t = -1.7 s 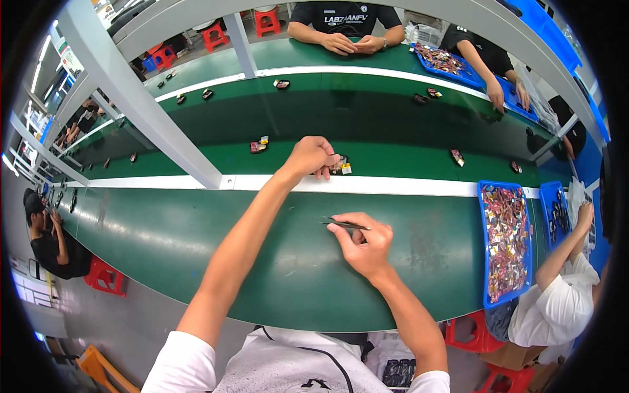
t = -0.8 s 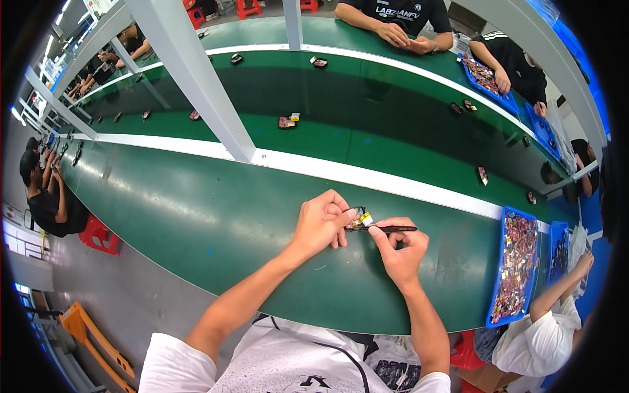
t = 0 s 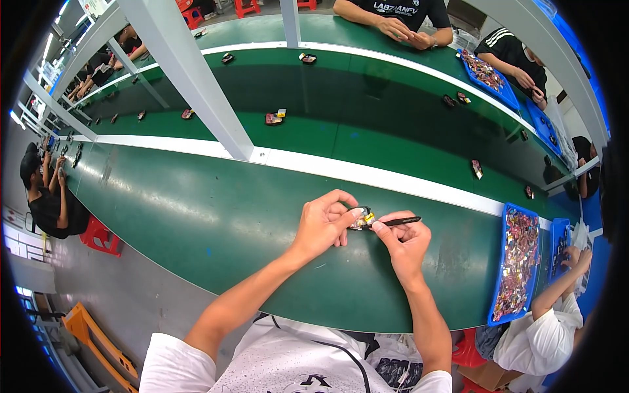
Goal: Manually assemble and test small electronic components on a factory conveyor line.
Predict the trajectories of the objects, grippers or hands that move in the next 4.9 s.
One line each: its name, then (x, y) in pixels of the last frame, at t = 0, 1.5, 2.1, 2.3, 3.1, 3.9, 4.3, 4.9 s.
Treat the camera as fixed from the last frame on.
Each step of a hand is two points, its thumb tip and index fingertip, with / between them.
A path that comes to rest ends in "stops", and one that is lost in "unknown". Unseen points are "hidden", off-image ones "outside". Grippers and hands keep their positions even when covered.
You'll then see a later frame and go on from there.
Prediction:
black tweezers: (393, 223) (388, 230) (386, 236) (386, 237) (371, 232) (376, 234) (389, 223) (395, 221)
small black electronic module with yellow-taped battery: (362, 218) (361, 218) (361, 218) (361, 219) (290, 119) stops
small black electronic module with yellow-taped battery: (477, 169) (477, 169) (477, 169) (477, 169) (477, 169) (422, 156) (361, 213) (366, 217)
left hand: (357, 211)/(354, 210) (355, 211)/(360, 206) (356, 216)/(361, 209) (356, 216)/(360, 211) (354, 103)/(350, 101) (418, 150)/(414, 150) (357, 202)/(355, 202) (359, 211)/(358, 207)
right hand: (376, 224)/(381, 220) (372, 227)/(378, 224) (367, 232)/(373, 230) (366, 233)/(371, 232) (364, 227)/(371, 226) (366, 228)/(373, 228) (373, 225)/(379, 220) (380, 222)/(386, 219)

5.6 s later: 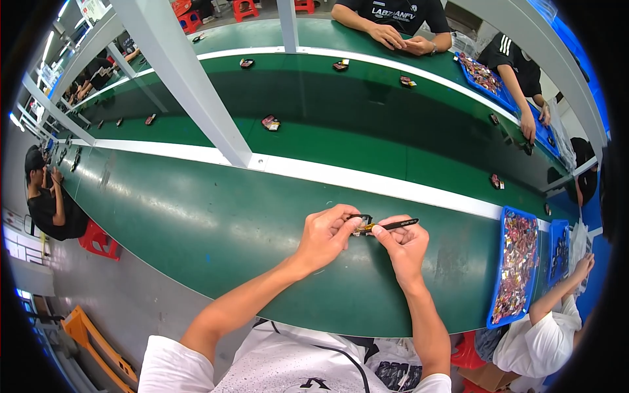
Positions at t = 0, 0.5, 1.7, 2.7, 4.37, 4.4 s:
black tweezers: (391, 226) (394, 226) (395, 233) (395, 237) stops

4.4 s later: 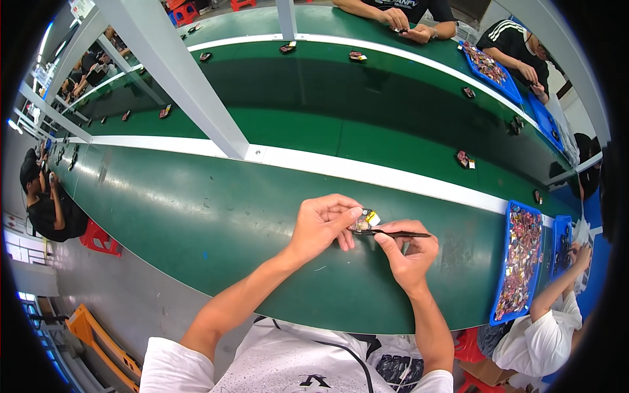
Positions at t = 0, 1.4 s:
black tweezers: (397, 234) (387, 246)
right hand: (377, 232)/(385, 230) (370, 236)/(371, 238)

